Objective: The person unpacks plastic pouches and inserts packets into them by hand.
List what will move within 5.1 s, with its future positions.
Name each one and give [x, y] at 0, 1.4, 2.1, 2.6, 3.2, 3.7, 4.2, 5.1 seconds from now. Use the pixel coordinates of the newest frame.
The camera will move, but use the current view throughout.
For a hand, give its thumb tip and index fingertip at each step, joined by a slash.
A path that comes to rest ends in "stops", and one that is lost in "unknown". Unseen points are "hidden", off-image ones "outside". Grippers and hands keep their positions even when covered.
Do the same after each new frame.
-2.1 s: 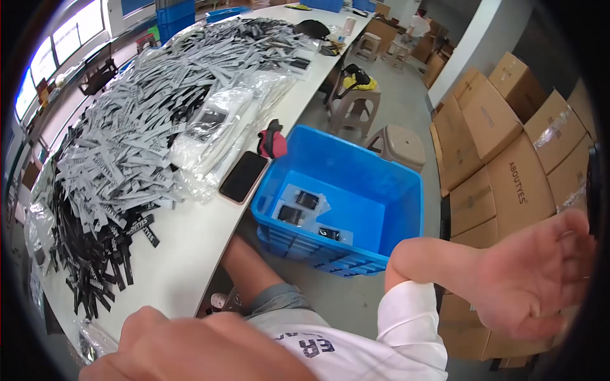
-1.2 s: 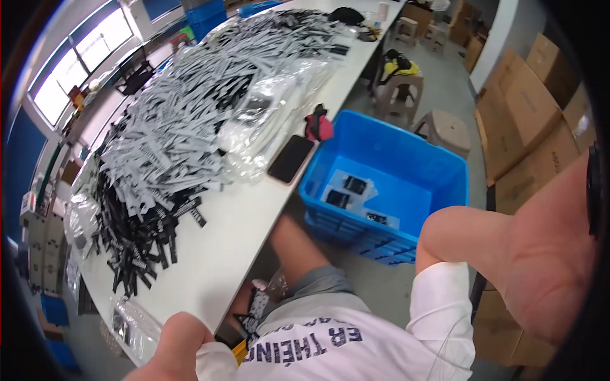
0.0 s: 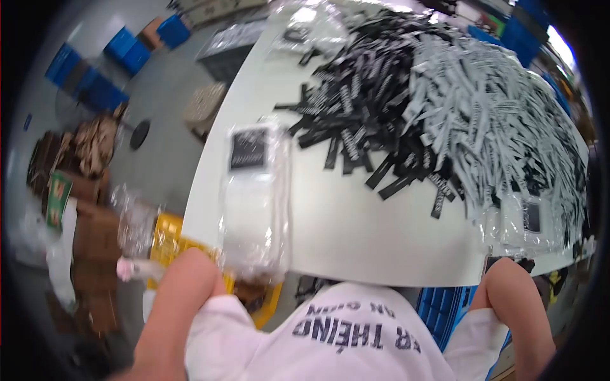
stack of frosted pouches with black labels: [255, 198] [400, 273] [414, 252] [425, 257] [407, 252] [399, 251] [402, 254] [387, 230]
clear plastic wrapper: [255, 198] [398, 271] [426, 261] [432, 273] [398, 267] [389, 267] [392, 266] [376, 276]

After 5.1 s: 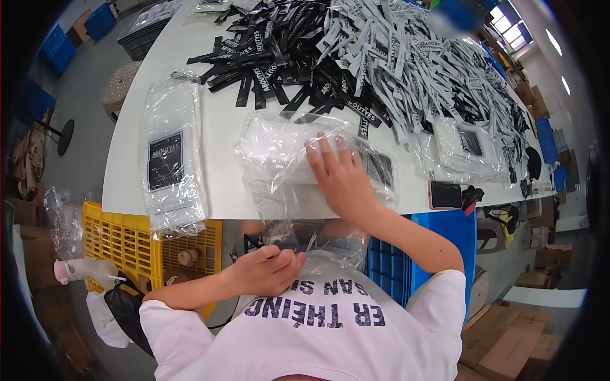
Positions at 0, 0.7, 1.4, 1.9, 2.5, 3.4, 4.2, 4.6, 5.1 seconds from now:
stack of frosted pouches with black labels: [310, 157] [335, 86] [468, 127] [449, 131] [417, 133] [332, 157] stops
clear plastic wrapper: [305, 195] [399, 107] [274, 102] [185, 214] [163, 240] [198, 204] [412, 248] [445, 260] [488, 242]
left hand: [292, 265]/[298, 255] [250, 117]/[259, 98] [171, 136]/[179, 131] [104, 177]/[99, 161] [110, 186]/[102, 170] [124, 179]/[111, 158] [413, 226]/[414, 225] [431, 272]/[445, 249] [455, 246]/[472, 229]
right hand: [318, 172]/[308, 153] [406, 140]/[413, 99] [488, 138]/[487, 118] [468, 147]/[464, 126] [427, 150]/[422, 125] [333, 115]/[337, 65] [413, 252]/[431, 238] [440, 272]/[451, 261] [495, 241]/[493, 238]

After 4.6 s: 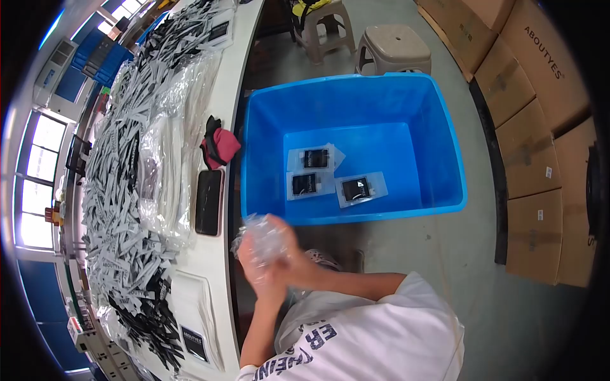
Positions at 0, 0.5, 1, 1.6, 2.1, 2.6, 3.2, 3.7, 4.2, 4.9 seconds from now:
stack of frosted pouches with black labels: [197, 319] [197, 319] [197, 319] [197, 319] [197, 319] [197, 319] [192, 328] [189, 338] stops
clear plastic wrapper: [261, 240] [291, 71] hidden hidden hidden hidden hidden hidden hidden hidden
pair of black and white stick packets: hidden hidden hidden hidden hidden hidden hidden hidden [140, 289] [169, 290]
left hand: [280, 258]/[250, 236] [256, 201]/[227, 175] [227, 243]/[204, 232] [224, 239]/[204, 228] [226, 235]/[204, 227] [220, 245]/[203, 231] [209, 321]/[171, 312] [214, 348]/[183, 340] [194, 354]/[172, 352] [182, 331]/[169, 331]
right hand: [265, 269]/[269, 219] [290, 57]/[286, 61] [248, 84]/[246, 90] [251, 84]/[251, 88] [252, 81]/[253, 84] [265, 64]/[266, 65] [169, 279]/[161, 274] [162, 307]/[155, 304] [146, 290]/[136, 286] [160, 291]/[167, 287]

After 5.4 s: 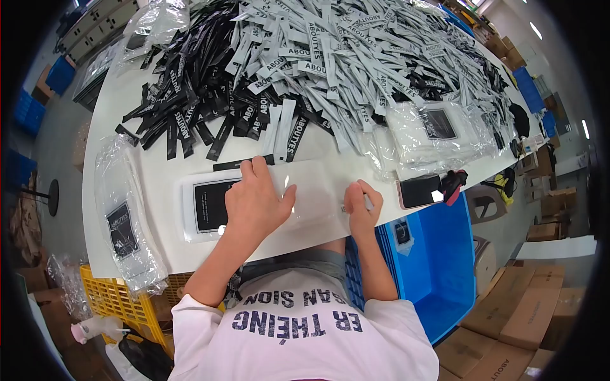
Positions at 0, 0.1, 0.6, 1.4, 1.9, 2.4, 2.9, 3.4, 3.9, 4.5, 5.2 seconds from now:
frosted pouch with black label: [259, 198] [261, 196] [279, 200] [242, 214] [255, 222] [251, 222] [253, 221] [255, 233] [283, 243] [343, 232] hidden
pair of black and white stick packets: [360, 203] [375, 218] [359, 202] [309, 216] [323, 211] [310, 222] [277, 216] [259, 232] hidden hidden hidden
left hand: [288, 190]/[261, 168] [287, 189]/[262, 168] [259, 190]/[257, 203] [279, 218]/[270, 226] [281, 245]/[273, 180] [282, 243]/[268, 173] [287, 231]/[260, 170] [240, 212]/[243, 205] [278, 241]/[275, 233] [297, 230]/[303, 227] [264, 217]/[265, 211]
right hand: [352, 183]/[352, 204] [362, 196]/[359, 213] [334, 194]/[342, 204] [287, 212]/[293, 196] [303, 197]/[303, 197] [294, 228]/[310, 199] [277, 230]/[273, 212] [280, 227]/[276, 213] [287, 238]/[289, 233] [375, 212]/[363, 217] [299, 148]/[291, 145]

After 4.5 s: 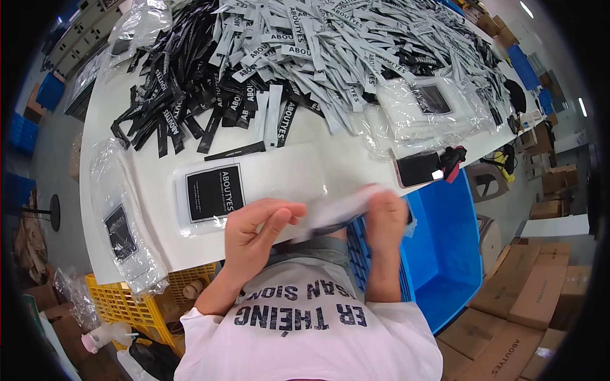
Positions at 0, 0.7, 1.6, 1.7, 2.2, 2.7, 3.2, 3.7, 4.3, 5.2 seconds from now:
frosted pouch with black label: [338, 213] hidden [416, 267] stops
frosted pouch with black label: hidden hidden [250, 188] [249, 188] [247, 189] [234, 197] [228, 189] [246, 196] [235, 203] [254, 215]
pair of black and white stick packets: [279, 119] [282, 113] [356, 170] [362, 177] [358, 188] [299, 208] [303, 208] [353, 202] [292, 190] [254, 212]
left hand: [288, 214]/[295, 211] [255, 204]/[256, 198] [280, 175]/[253, 159] [279, 174]/[252, 158] [268, 174]/[245, 163] [279, 216]/[273, 210] [272, 228]/[262, 207] [273, 223]/[247, 156] [272, 222]/[245, 163] [233, 195]/[233, 185]
right hand: [371, 191]/[360, 197] [289, 132]/[280, 130] [357, 147]/[357, 165] [359, 158]/[359, 177] [350, 170]/[354, 190] [273, 219]/[269, 197] [284, 205]/[287, 186] [388, 211]/[376, 190] [290, 189]/[314, 153] [280, 209]/[268, 189]

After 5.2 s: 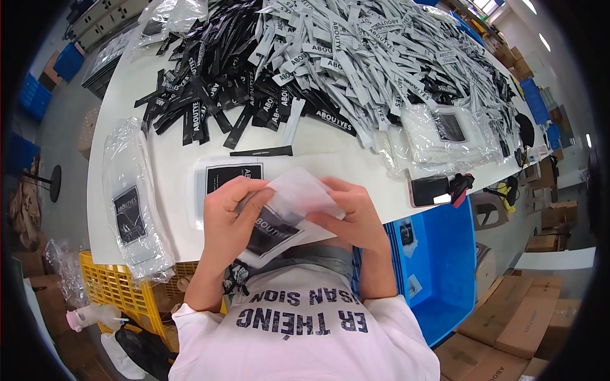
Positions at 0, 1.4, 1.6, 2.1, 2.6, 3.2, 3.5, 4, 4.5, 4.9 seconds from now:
frosted pouch with black label: [284, 214] [370, 217] [387, 229] [422, 255] stops
frosted pouch with black label: hidden hidden hidden [269, 186] [269, 186] [274, 188] [277, 184] [283, 183] [269, 184] [286, 198]
pair of black and white stick packets: [261, 151] [261, 151] [261, 151] [255, 153] [281, 138] [379, 183] [388, 186] [346, 201] [335, 199] [356, 201]
left hand: [268, 193]/[268, 183] [328, 212]/[335, 205] [316, 201]/[324, 189] [295, 216]/[301, 197] [293, 216]/[297, 198] [312, 186]/[284, 153] [305, 184]/[283, 157] [294, 186]/[285, 195] [295, 205]/[283, 214] [304, 229]/[307, 157]
right hand: [311, 212]/[304, 191] [404, 202]/[390, 207] [455, 209]/[450, 213] [262, 150]/[255, 143] [294, 139]/[287, 130] [379, 154]/[380, 173] [376, 168]/[375, 186] [320, 200]/[332, 196] [321, 191]/[323, 179] [336, 187]/[335, 186]

